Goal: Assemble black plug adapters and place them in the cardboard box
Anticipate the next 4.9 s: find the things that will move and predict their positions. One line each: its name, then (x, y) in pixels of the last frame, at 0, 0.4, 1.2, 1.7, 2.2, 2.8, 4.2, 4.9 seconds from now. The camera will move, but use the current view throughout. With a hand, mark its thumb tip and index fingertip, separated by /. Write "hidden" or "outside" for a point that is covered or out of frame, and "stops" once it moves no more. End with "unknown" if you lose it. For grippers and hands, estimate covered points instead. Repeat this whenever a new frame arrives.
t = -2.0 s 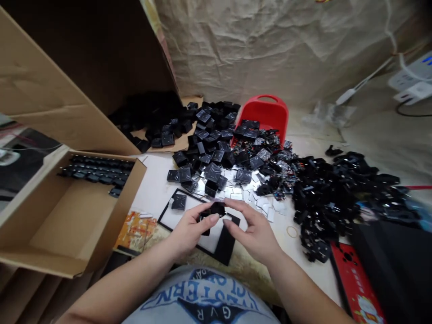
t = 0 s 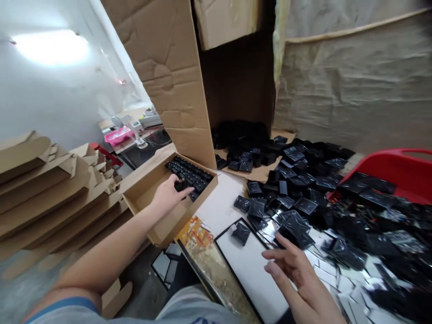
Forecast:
black adapter housing: (180, 185) (179, 190) (183, 187) (187, 187) (191, 186) stops
black adapter housing: (241, 233) (241, 233) (241, 233) (241, 233) (254, 224) (261, 246) (271, 264) (274, 269)
small silver metal plate: hidden hidden hidden hidden hidden hidden (298, 272) (292, 264)
left hand: (191, 189)/(182, 183) (183, 188)/(181, 185) (189, 197)/(186, 188) (207, 192)/(207, 182) (259, 233)/(261, 218) (274, 259)/(273, 240) (282, 281)/(284, 251) (272, 277)/(292, 264)
right hand: (272, 264)/(274, 237) (279, 271)/(275, 250) (284, 279)/(280, 262) (304, 275)/(296, 269) (369, 287)/(356, 285) (330, 280)/(330, 277) (313, 280)/(310, 284) (281, 275)/(291, 282)

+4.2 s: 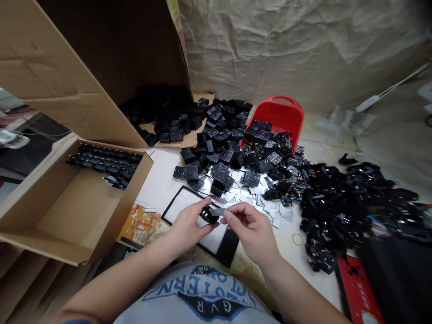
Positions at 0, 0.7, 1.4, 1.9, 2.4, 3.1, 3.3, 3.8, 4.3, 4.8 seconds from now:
black adapter housing: (209, 214) (209, 217) (195, 210) (200, 214) (195, 224) (195, 222) (197, 226) (194, 219) (198, 221) (202, 222)
small USB circuit board: hidden hidden (252, 145) (216, 205) (207, 210) (210, 212) (213, 215) (212, 213) (211, 229) (215, 217)
left hand: (214, 223)/(212, 200) (206, 224)/(215, 208) (202, 218)/(202, 201) (216, 213)/(218, 206) (205, 209)/(204, 211) (211, 218)/(210, 216) (214, 225)/(214, 219) (209, 219)/(213, 215) (208, 232)/(201, 216) (205, 232)/(211, 211)
right hand: (226, 213)/(226, 216) (210, 220)/(217, 221) (249, 144)/(248, 148) (225, 211)/(218, 196) (241, 223)/(230, 223) (225, 221)/(226, 222) (217, 221)/(217, 222) (220, 212)/(220, 213) (216, 227)/(217, 233) (224, 215)/(224, 220)

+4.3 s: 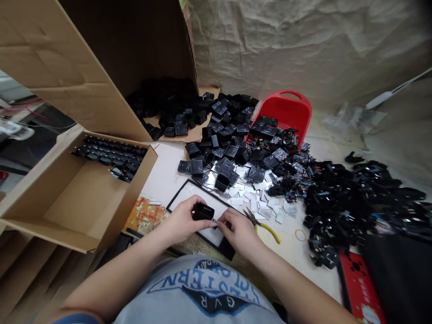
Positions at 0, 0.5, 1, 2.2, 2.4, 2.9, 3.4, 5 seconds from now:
black adapter housing: (203, 213) (207, 214) (209, 215) (219, 212) (222, 211) (220, 221) (218, 225) (103, 181)
small USB circuit board: (216, 222) (222, 210) (218, 213) (220, 210) (223, 209) (220, 219) hidden hidden
black plug cap: hidden hidden hidden (282, 191) (239, 206) (235, 212) (225, 223) hidden
left hand: (214, 224)/(206, 209) (211, 224)/(217, 204) (212, 224)/(216, 205) (229, 220)/(226, 203) (236, 216)/(232, 203) (228, 239)/(229, 207) (214, 236)/(228, 207) (104, 179)/(96, 165)
right hand: (221, 220)/(221, 226) (231, 207)/(230, 213) (225, 212)/(225, 220) (276, 190)/(279, 192) (245, 215)/(247, 217) (239, 212)/(231, 201) (232, 228)/(219, 211) unknown

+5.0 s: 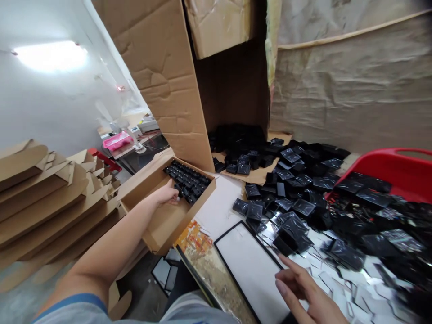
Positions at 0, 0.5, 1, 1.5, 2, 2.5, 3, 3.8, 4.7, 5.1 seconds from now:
black adapter housing: (240, 206) (243, 204) (248, 231) (265, 275) (266, 267) (267, 266) (270, 267) (257, 254) (271, 263) (252, 256)
small silver metal plate: hidden hidden hidden (289, 275) (305, 276) (282, 272) (284, 275) hidden hidden hidden
small USB circuit board: hidden hidden hidden hidden hidden hidden hidden hidden (292, 258) (274, 259)
left hand: (178, 193)/(175, 180) (239, 209)/(250, 203) (247, 238)/(256, 221) (270, 285)/(281, 256) (273, 278)/(276, 251) (271, 272)/(276, 252) (269, 269)/(281, 254) (267, 265)/(269, 243) (287, 266)/(292, 258) (275, 266)/(273, 260)

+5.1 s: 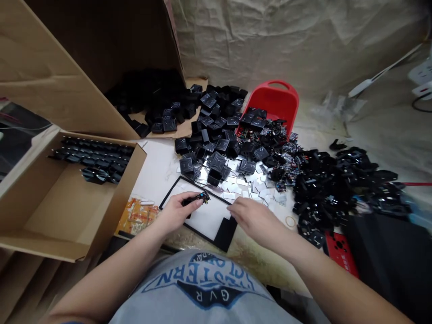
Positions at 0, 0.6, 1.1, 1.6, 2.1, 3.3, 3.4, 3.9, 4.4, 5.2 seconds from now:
black adapter housing: (188, 203) (190, 213) (191, 219) (187, 210) (192, 213) (199, 213) (201, 215) (219, 207) (194, 208) (195, 204)
small USB circuit board: (203, 196) (205, 200) (208, 210) (215, 211) (211, 206) (205, 208) (206, 210) (220, 205) (195, 207) (196, 202)
small black foam pad: hidden (226, 209) (213, 208) hidden hidden hidden hidden hidden hidden hidden
handful of black plug caps: hidden hidden hidden hidden hidden hidden hidden (341, 229) (315, 197) (275, 177)
left hand: (204, 202)/(204, 197) (205, 207)/(204, 201) (210, 218)/(210, 210) (201, 217)/(202, 201) (199, 217)/(195, 202) (202, 220)/(205, 201) (202, 221)/(207, 204) (223, 212)/(224, 196) (206, 214)/(197, 200) (207, 208)/(200, 196)
right hand: (233, 212)/(225, 211) (225, 215)/(226, 213) (214, 212)/(211, 214) (216, 214)/(220, 214) (220, 202)/(224, 208) (208, 205)/(213, 214) (208, 208)/(208, 209) (267, 224)/(277, 194) (289, 193)/(318, 187) (266, 176)/(273, 169)

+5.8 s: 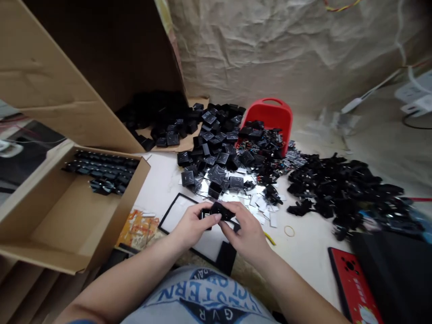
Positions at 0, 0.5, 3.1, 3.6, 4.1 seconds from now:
black adapter housing: (207, 215) (207, 224) (72, 193) hidden hidden
black plug cap: (223, 212) (213, 223) hidden hidden hidden
left hand: (218, 214)/(219, 209) (208, 232)/(215, 229) (74, 184)/(70, 185) (157, 140)/(153, 135) (164, 149)/(159, 146)
right hand: (224, 220)/(220, 204) (212, 214)/(208, 221) unknown

